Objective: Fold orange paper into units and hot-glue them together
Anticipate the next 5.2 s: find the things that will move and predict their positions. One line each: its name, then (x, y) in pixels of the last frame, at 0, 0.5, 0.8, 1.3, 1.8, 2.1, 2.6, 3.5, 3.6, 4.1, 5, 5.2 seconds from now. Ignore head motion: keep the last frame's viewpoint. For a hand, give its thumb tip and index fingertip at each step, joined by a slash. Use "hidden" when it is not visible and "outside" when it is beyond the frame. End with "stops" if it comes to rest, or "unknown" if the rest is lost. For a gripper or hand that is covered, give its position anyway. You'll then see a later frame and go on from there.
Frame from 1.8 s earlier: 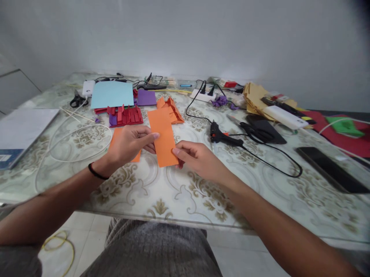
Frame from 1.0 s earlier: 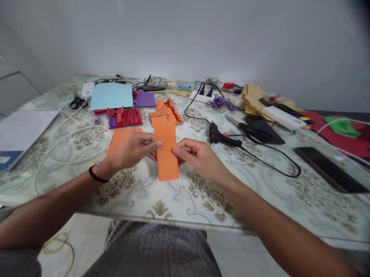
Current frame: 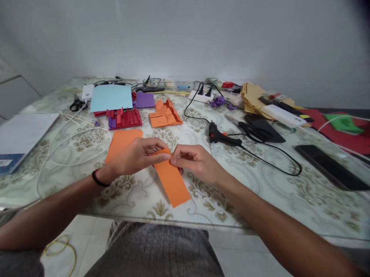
folded orange paper sheet: (171, 176) (167, 177) (141, 136) (169, 165) (171, 168) (154, 142) (167, 155) (169, 162) (167, 157) (164, 161) (160, 141) (167, 146)
left hand: (171, 157)/(168, 155) (163, 149)/(161, 155) (130, 113)/(131, 118) (166, 148)/(161, 154) (168, 151)/(163, 155) (144, 126)/(140, 129) (160, 141)/(156, 146) (160, 157)/(162, 159) (155, 153)/(156, 154) (170, 162)/(168, 163) (156, 135)/(150, 144) (160, 140)/(157, 150)
right hand: (169, 161)/(175, 166) (165, 164)/(176, 169) (177, 159)/(186, 164) (168, 153)/(171, 154) (172, 161)/(172, 160) (181, 148)/(183, 148) (175, 149)/(175, 150) (180, 160)/(179, 161) (184, 157)/(183, 157) (177, 163)/(177, 163) (176, 158)/(178, 155) (170, 163)/(173, 162)

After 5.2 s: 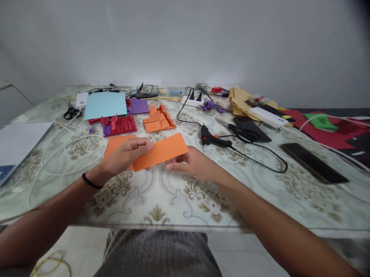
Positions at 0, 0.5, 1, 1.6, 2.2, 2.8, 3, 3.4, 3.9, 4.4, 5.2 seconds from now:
folded orange paper sheet: (161, 152) (167, 157) (170, 152) (170, 152) (170, 151) (166, 152) stops
left hand: (154, 146)/(151, 155) (160, 155)/(158, 160) (163, 167)/(161, 159) (163, 167)/(163, 155) stops
right hand: (164, 168)/(167, 166) (164, 172)/(159, 149) (162, 163)/(161, 145) (162, 163)/(160, 144) (163, 161)/(160, 143) (164, 157)/(162, 146) (163, 159)/(162, 144) stops

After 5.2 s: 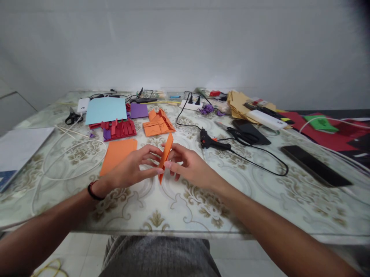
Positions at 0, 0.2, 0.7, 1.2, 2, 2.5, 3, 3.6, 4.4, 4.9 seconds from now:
folded orange paper sheet: (165, 156) (162, 155) (160, 163) (160, 165) (161, 168) (163, 156) (162, 164) stops
left hand: (163, 171)/(162, 158) (158, 164)/(161, 156) (160, 161)/(162, 150) (156, 160)/(161, 151) (154, 156)/(157, 160) (158, 156)/(154, 147) (160, 163)/(155, 153) (158, 158)/(148, 166) (156, 156)/(157, 149) (155, 156)/(157, 149)
right hand: (161, 165)/(160, 148) (164, 160)/(161, 149) (165, 164)/(164, 164) (167, 158)/(162, 154) (172, 156)/(165, 160) (180, 151)/(168, 153) (166, 156)/(167, 160) (166, 156)/(170, 162) stops

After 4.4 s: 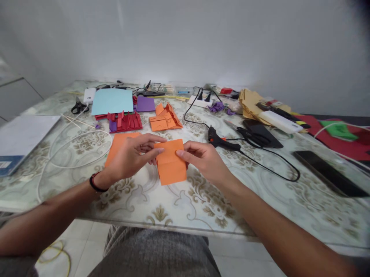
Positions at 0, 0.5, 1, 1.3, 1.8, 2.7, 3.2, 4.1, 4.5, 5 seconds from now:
folded orange paper sheet: (171, 162) (171, 161) (171, 163) (171, 164) (169, 162) (169, 150) (166, 147) (165, 146) (165, 151) (164, 158)
left hand: (164, 151)/(165, 143) (163, 150)/(165, 143) (164, 150)/(165, 144) (164, 152)/(166, 146) (163, 149)/(165, 144) (168, 166)/(161, 168) (169, 162)/(159, 166) (167, 161)/(159, 163) (165, 153)/(151, 161) (167, 154)/(150, 163)
right hand: (175, 151)/(180, 159) (175, 151)/(180, 159) (177, 149)/(179, 156) (177, 150)/(181, 157) (173, 153)/(177, 160) (173, 150)/(180, 161) (172, 156)/(179, 169) (171, 155)/(176, 163) (169, 159)/(177, 166) (170, 157)/(175, 164)

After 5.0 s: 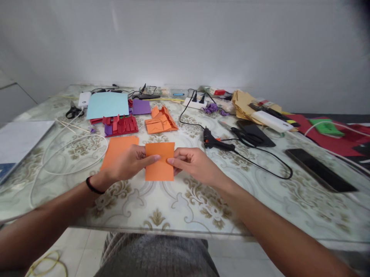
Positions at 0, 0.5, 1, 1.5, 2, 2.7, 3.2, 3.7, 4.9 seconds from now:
folded orange paper sheet: (160, 161) (160, 165) (160, 168) (162, 172) (161, 172) (161, 172) (161, 172) (161, 166) (162, 167)
left hand: (162, 157)/(146, 167) (161, 161)/(148, 171) (162, 165)/(152, 173) (163, 170)/(149, 178) (161, 169)/(138, 172) (160, 168)/(140, 174) (160, 169)/(141, 174) (160, 164)/(150, 173) (161, 166)/(142, 172)
right hand: (165, 160)/(171, 167) (167, 161)/(174, 161) (170, 155)/(176, 159) (170, 153)/(173, 160) (197, 156)/(198, 164) (197, 165)/(206, 170) (196, 162)/(208, 168) (180, 159)/(181, 159) (173, 156)/(175, 155)

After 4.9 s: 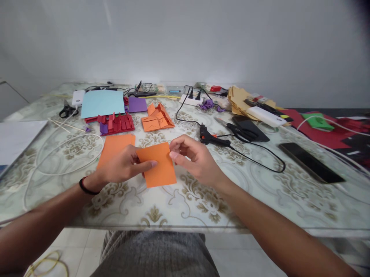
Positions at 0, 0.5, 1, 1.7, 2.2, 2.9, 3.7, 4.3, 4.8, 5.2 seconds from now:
folded orange paper sheet: (157, 165) (164, 175) (163, 176) (156, 162) (156, 173) (159, 167) (151, 169) (153, 149) (160, 154) (155, 150)
left hand: (156, 163)/(137, 170) (158, 165)/(142, 169) (157, 159)/(152, 168) (148, 146)/(137, 158) (158, 165)/(157, 167) (142, 156)/(141, 157) (153, 159)/(152, 164) (147, 139)/(148, 143) (162, 170)/(163, 137) (149, 149)/(149, 148)
right hand: (169, 153)/(171, 152) (161, 160)/(163, 163) (162, 164)/(165, 165) (167, 152)/(166, 150) (163, 167)/(163, 167) (172, 163)/(172, 162) (172, 163)/(171, 164) (163, 157)/(166, 162) (161, 161)/(171, 164) (168, 149)/(172, 152)

